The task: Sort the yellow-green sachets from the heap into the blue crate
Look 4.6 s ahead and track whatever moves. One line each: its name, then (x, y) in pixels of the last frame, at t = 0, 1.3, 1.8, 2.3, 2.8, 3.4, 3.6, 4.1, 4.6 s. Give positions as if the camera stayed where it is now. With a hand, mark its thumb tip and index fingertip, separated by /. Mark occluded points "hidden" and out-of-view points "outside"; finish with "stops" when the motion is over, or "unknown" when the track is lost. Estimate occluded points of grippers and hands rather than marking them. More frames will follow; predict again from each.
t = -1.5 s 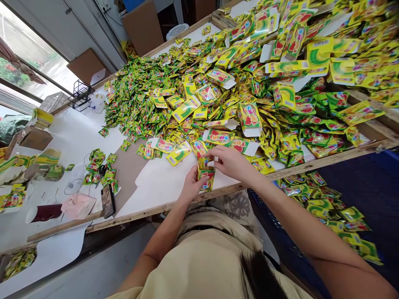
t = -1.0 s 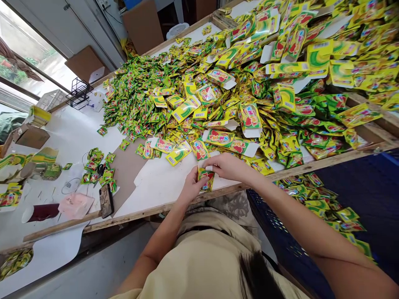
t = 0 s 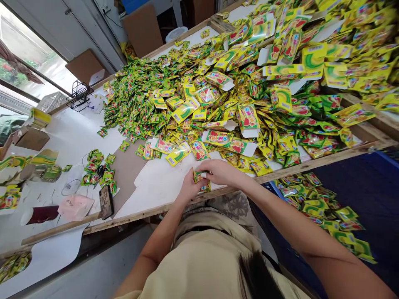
bunch of yellow and green sachets: hidden hidden hidden hidden (231, 164) (232, 164) (232, 163) (217, 170) (204, 164)
left hand: (209, 179)/(204, 171) (198, 173)/(195, 169) (197, 176)/(197, 172) (192, 175)/(193, 168) (214, 163)/(212, 151) (167, 135)/(165, 131) (163, 133)/(160, 129) (154, 122)/(157, 118) unknown
right hand: (205, 175)/(197, 176) (200, 172)/(200, 169) (202, 173)/(201, 171) (213, 170)/(210, 166) (233, 167)/(230, 162) (236, 169)/(233, 166) (238, 169)/(235, 168) (224, 171)/(226, 168) (208, 162)/(210, 157)

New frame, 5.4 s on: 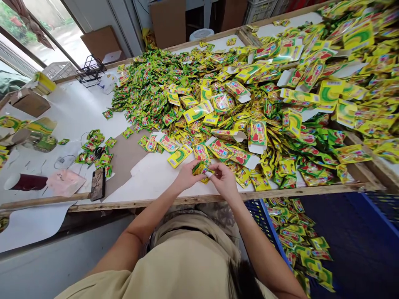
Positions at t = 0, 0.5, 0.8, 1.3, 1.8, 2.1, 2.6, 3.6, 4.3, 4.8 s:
yellow-green watermelon carton: (180, 155) (180, 155) (180, 155) (182, 154) (197, 174) (203, 180) (200, 180) (198, 181) (196, 182) (200, 182)
bunch of yellow and green sachets: (202, 169) (205, 173) (206, 174) (213, 174) (222, 159) (214, 166) (204, 165) (201, 166) stops
left hand: (207, 176)/(206, 165) (205, 181)/(205, 169) (206, 182)/(204, 172) (187, 164)/(182, 151) (191, 173)/(193, 163) (197, 178)/(201, 170) (202, 180)/(201, 167) (198, 168)/(199, 164) (192, 167)/(195, 164) (197, 168)/(201, 165)
right hand: (207, 172)/(209, 169) (211, 168)/(213, 171) (212, 169)/(214, 171) (211, 174)/(213, 166) (219, 161)/(222, 154) (218, 170)/(215, 166) (214, 170)/(201, 161) (209, 170)/(210, 167) (209, 172)/(207, 170) (209, 168)/(204, 164)

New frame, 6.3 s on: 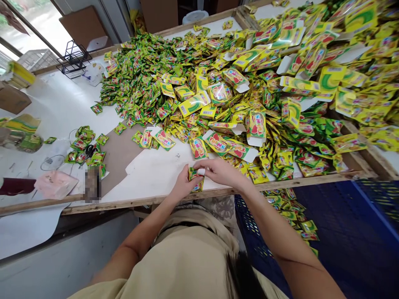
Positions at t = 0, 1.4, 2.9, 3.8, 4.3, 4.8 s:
yellow-green watermelon carton: (196, 179) (195, 180) (274, 199) hidden hidden hidden
bunch of yellow and green sachets: hidden hidden hidden (229, 172) (229, 173) (214, 167)
left hand: (202, 178)/(198, 169) (194, 169)/(193, 168) (184, 166)/(184, 163) (183, 134)/(181, 129) (162, 111)/(160, 107) (193, 144)/(192, 142)
right hand: (202, 171)/(193, 171) (198, 169)/(197, 167) (237, 180)/(227, 172) (230, 177)/(226, 167) (233, 176)/(228, 171) (219, 164)/(226, 164)

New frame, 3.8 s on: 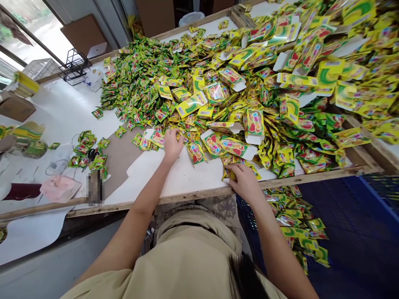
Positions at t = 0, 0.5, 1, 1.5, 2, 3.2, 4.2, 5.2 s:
yellow-green watermelon carton: (196, 152) (196, 152) (196, 152) (196, 152) (196, 152) (191, 168) (198, 173) (199, 176)
bunch of yellow and green sachets: (229, 171) (230, 172) (213, 166) (204, 164) (204, 161) (213, 174) (215, 164) (204, 163)
left hand: (182, 135)/(180, 129) (161, 112)/(159, 108) (192, 144)/(191, 142) (200, 160)/(204, 160) (204, 165)/(202, 159) (193, 155)/(188, 151) (203, 180)/(198, 167) (205, 180)/(199, 171)
right hand: (230, 176)/(226, 166) (233, 175)/(228, 170) (217, 163)/(225, 163) (210, 162)/(218, 162) (209, 164)/(216, 166) (212, 175)/(215, 172) (215, 167)/(217, 166) (213, 166)/(207, 165)

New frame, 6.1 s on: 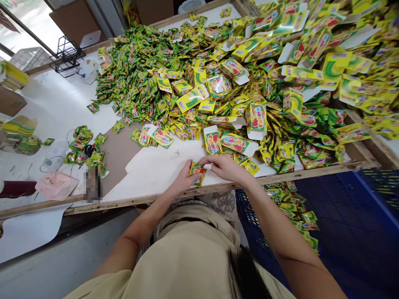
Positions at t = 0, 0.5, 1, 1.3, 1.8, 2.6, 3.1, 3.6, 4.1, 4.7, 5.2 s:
yellow-green watermelon carton: (198, 174) (198, 173) (193, 177) (193, 178) (195, 178) (196, 180) (276, 194) hidden hidden hidden hidden
bunch of yellow and green sachets: hidden hidden hidden hidden hidden hidden hidden hidden (183, 151) (191, 156) (203, 168)
left hand: (203, 173)/(198, 167) (203, 170)/(200, 165) (192, 167)/(191, 165) (191, 172)/(191, 169) (193, 167)/(191, 165) (194, 176)/(195, 173) (188, 166)/(188, 156) (185, 135)/(179, 129) (184, 152)/(180, 151) (195, 157)/(192, 154) (209, 170)/(204, 165)
right hand: (212, 166)/(200, 165) (204, 163)/(204, 161) (194, 166)/(195, 165) (200, 171)/(195, 169) (196, 169)/(196, 164) (203, 174)/(196, 171) (253, 172)/(243, 159) (247, 166)/(251, 161) (238, 165)/(238, 164) (298, 163)/(301, 159) (210, 167)/(212, 163)

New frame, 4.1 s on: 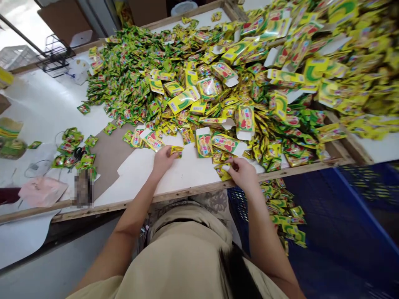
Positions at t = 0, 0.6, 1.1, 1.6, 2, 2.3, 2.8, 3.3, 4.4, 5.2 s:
yellow-green watermelon carton: (153, 140) (153, 140) (153, 140) (153, 140) (153, 140) (153, 140) (153, 140) (153, 140) (176, 164) (187, 175)
bunch of yellow and green sachets: (176, 152) (184, 157) (195, 168) (194, 168) (196, 168) (199, 171) (196, 170) (194, 168) (208, 162) (194, 158)
left hand: (177, 153)/(173, 152) (187, 158)/(185, 155) (201, 170)/(196, 165) (200, 174)/(200, 165) (203, 170)/(196, 165) (203, 176)/(198, 169) (199, 172)/(190, 172) (199, 170)/(193, 168) (179, 172)/(173, 149) (193, 182)/(188, 160)
right hand: (229, 164)/(229, 163) (284, 161)/(287, 157) (202, 168)/(204, 164) (201, 167)/(197, 169) (204, 162)/(206, 165) (205, 162)/(209, 166) (195, 173)/(198, 168) (200, 161)/(200, 164) (203, 164)/(210, 157) (198, 161)/(190, 153)

